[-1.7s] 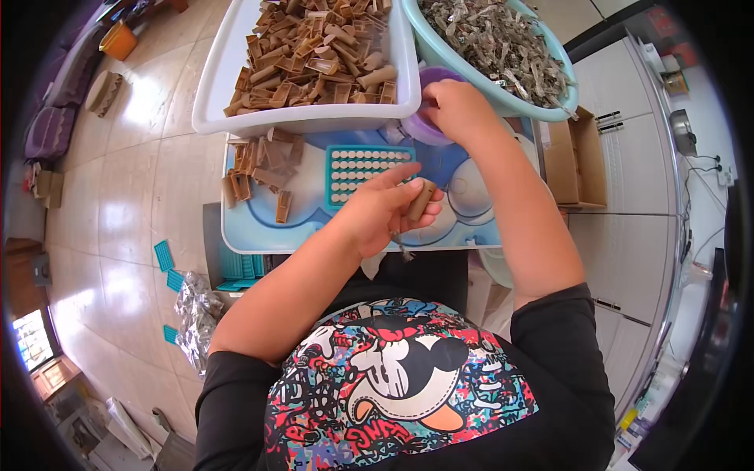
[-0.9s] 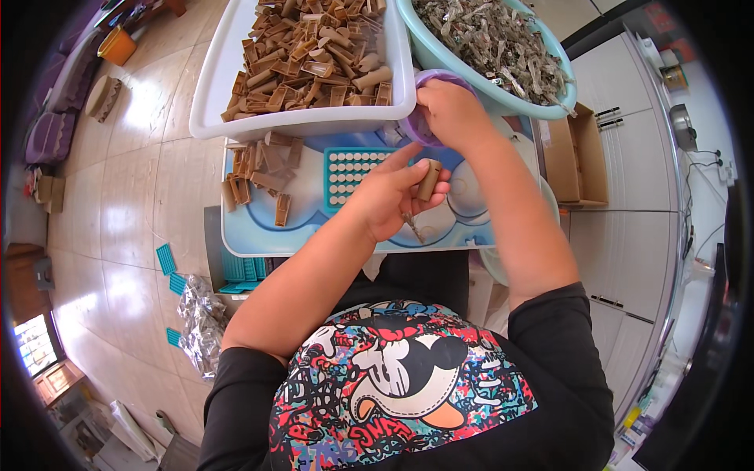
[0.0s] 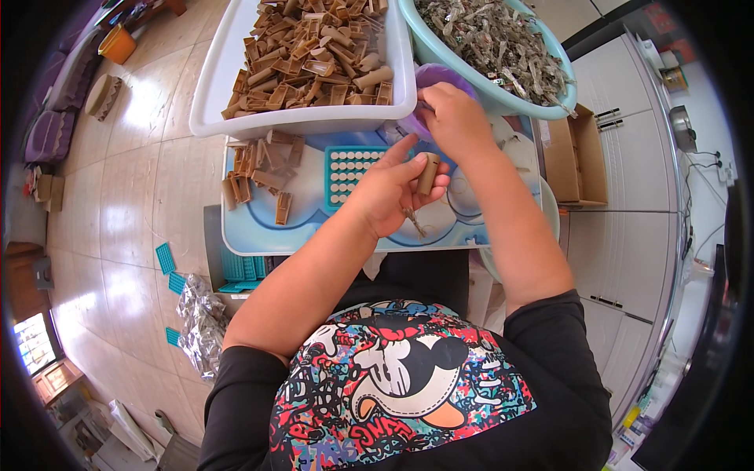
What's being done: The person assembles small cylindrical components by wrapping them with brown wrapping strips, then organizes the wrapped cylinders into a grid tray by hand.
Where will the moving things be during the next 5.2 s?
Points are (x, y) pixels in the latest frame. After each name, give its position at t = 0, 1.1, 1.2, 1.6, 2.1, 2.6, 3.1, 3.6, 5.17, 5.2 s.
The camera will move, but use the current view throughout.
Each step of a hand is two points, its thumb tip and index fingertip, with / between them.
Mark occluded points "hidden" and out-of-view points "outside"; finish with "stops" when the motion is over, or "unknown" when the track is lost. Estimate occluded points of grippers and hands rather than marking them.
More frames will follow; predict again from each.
brown cylindrical casing with wire: (428, 174) (418, 167) (401, 161) (400, 147) (406, 149) (372, 233) (374, 237) (375, 239) (376, 246) (375, 245)
left hand: (421, 156)/(414, 139) (414, 150)/(406, 138) (395, 143)/(384, 132) (387, 125)/(404, 121) (395, 128)/(411, 121) (365, 215)/(382, 210) (365, 218)/(384, 212) (367, 220)/(385, 214) (365, 227)/(383, 222) (365, 227)/(384, 222)
right hand: (425, 111)/(418, 99) (466, 117)/(487, 107) (464, 124)/(475, 116) (462, 123)/(472, 110) (467, 122)/(481, 116) (435, 110)/(436, 109) (431, 105)/(432, 102) (422, 100)/(422, 95) (408, 237)/(408, 227) (409, 236)/(411, 227)

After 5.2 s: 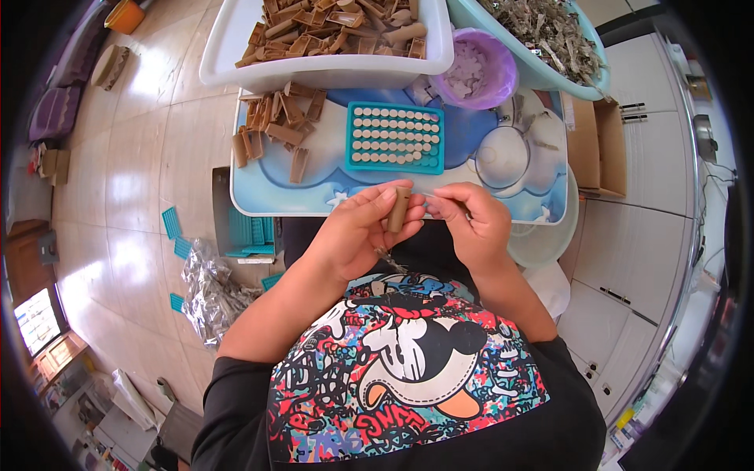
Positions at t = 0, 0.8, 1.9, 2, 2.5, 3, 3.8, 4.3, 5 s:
brown cylindrical casing with wire: (398, 210) (400, 214) (423, 227) (488, 224) hidden hidden hidden hidden hidden
brown plastic casing half: (298, 165) (298, 165) (298, 165) (297, 164) (292, 161) (339, 184) (452, 201) hidden hidden
bundled wire with metal contact: hidden hidden hidden hidden hidden hidden (488, 215) (470, 235) (423, 244)
left hand: (388, 189)/(409, 186) (396, 182)/(395, 218) (386, 200)/(395, 209) (330, 167)/(321, 173) (295, 164)/(284, 146) (339, 179)/(345, 171) (470, 212)/(468, 203) (455, 192)/(456, 193) (409, 190)/(413, 196)
right hand: (436, 202)/(438, 192) (419, 203)/(425, 199) (442, 234)/(434, 206) (509, 231)/(497, 206) (563, 217)/(565, 216) (527, 128)/(535, 119) (523, 169)/(525, 164) (477, 203)/(479, 211) (422, 212)/(430, 201)

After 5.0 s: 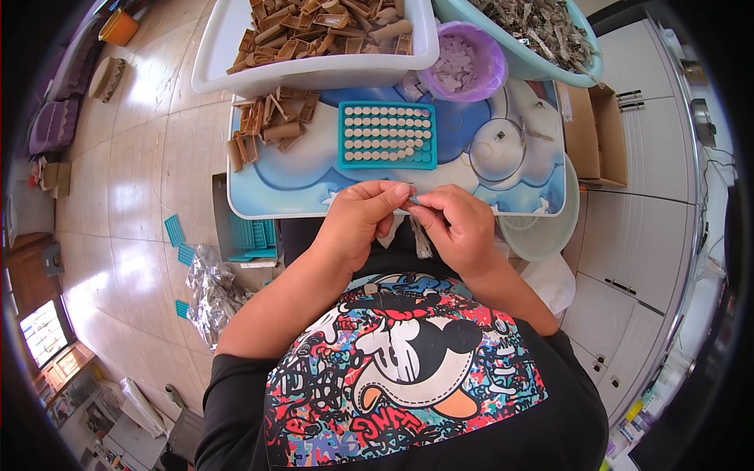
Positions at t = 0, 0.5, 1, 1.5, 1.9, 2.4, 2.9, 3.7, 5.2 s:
brown plastic casing half: hidden (370, 194) (387, 201) (379, 197) (374, 190) (374, 188) (387, 202) (380, 194) (382, 194)
bundled wire with metal contact: (419, 239) (389, 254) (403, 254) (388, 248) (390, 245) (370, 244) (373, 242) (372, 232) (374, 233)
left hand: (403, 186)/(408, 191) (350, 155)/(389, 163) (367, 173)/(397, 162) (372, 181)/(380, 164) (366, 175)/(373, 158) (369, 177)/(376, 161) (382, 191)/(389, 176) (374, 186)/(380, 172) (376, 184)/(381, 173)
right hand: (418, 208)/(425, 196) (422, 196)/(427, 190) (403, 188)/(410, 183) (399, 203)/(412, 194) (391, 216)/(401, 203) (386, 220)/(388, 207) (416, 167)/(419, 159) (395, 188)/(397, 181) (398, 187)/(398, 178)

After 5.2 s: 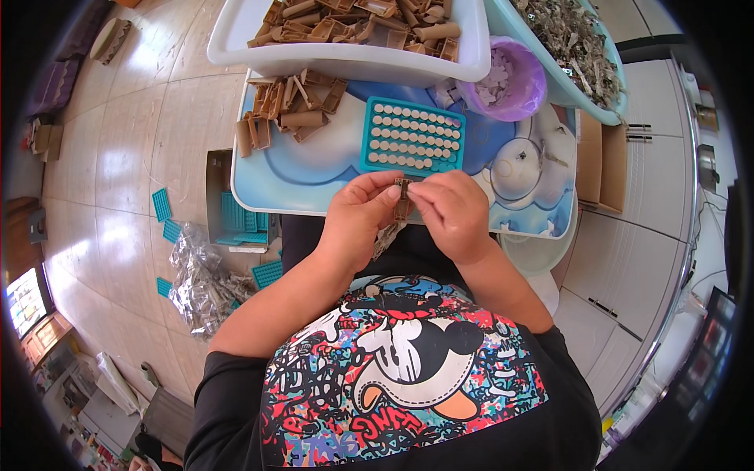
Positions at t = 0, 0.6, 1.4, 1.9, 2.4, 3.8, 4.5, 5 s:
brown plastic casing half: (402, 200) (405, 199) (405, 196) (404, 197) (404, 197) (374, 211) (345, 192) (383, 222)
brown plastic casing cover: (303, 119) (303, 119) (303, 119) (303, 119) (303, 119) (296, 120) (335, 151) (385, 229)
bundled wire with metal contact: (385, 238) (386, 237) (387, 236) (385, 237) (386, 237) (361, 244) (346, 237) (376, 252)
left hand: (394, 188)/(399, 177) (398, 188)/(403, 175) (396, 184)/(402, 172) (395, 186)/(401, 172) (396, 185)/(402, 172) (372, 196)/(383, 190) (336, 173)/(345, 169) (386, 199)/(395, 192)
right hand: (418, 195)/(421, 187) (418, 196)/(418, 186) (439, 167)/(439, 159) (416, 192)/(423, 186) (429, 169)/(431, 161) (323, 138)/(319, 135) (355, 153)/(354, 130) (394, 251)/(388, 214)

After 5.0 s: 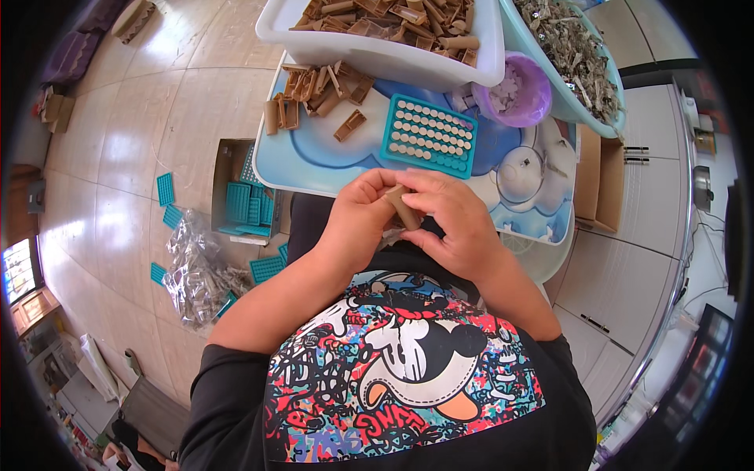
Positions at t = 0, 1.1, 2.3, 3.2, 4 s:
brown plastic casing half: (398, 208) (417, 194) (442, 200) (426, 194) (433, 198)
brown plastic casing cover: (404, 208) (421, 193) (444, 198) (428, 193) (435, 197)
bundled wire with metal contact: (389, 237) hidden (409, 246) (414, 246) (414, 249)
left hand: (403, 187)/(411, 181) (420, 199)/(416, 168) (438, 200)/(447, 181) (426, 177)/(436, 174) (434, 190)/(441, 187)
right hand: (407, 236)/(408, 194) (413, 226)/(429, 179) (505, 111)/(507, 106) (540, 110)/(533, 105) (451, 208)/(454, 208)

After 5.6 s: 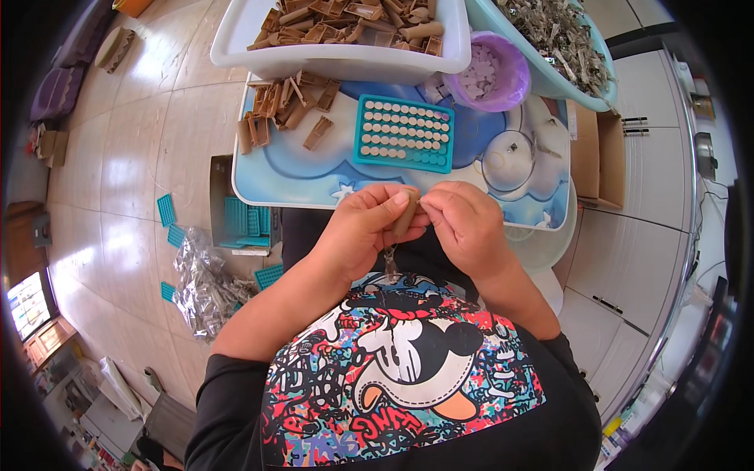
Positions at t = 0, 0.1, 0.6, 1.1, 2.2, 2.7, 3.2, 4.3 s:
brown plastic casing half: (244, 138) (244, 138) (244, 138) (244, 138) (244, 134) (311, 147) (421, 191) (420, 214)
bundled wire with metal contact: (391, 266) (393, 268) (396, 269) (429, 261) hidden hidden hidden hidden
bundled wire with metal contact: (512, 147) (512, 147) (512, 147) (512, 147) (512, 147) (519, 150) (477, 235) (410, 246)
left hand: (401, 190)/(418, 195) (402, 190)/(418, 197) (402, 193)/(416, 196) (400, 186)/(409, 190) (243, 142)/(235, 127) (303, 143)/(316, 113) (420, 193)/(430, 173) (411, 205)/(428, 186)
right hand: (429, 206)/(433, 199) (428, 208)/(432, 201) (428, 209)/(432, 202) (426, 206)/(437, 190) (557, 227)/(559, 226) (515, 155)/(514, 141) (471, 207)/(471, 197) (436, 207)/(435, 196)

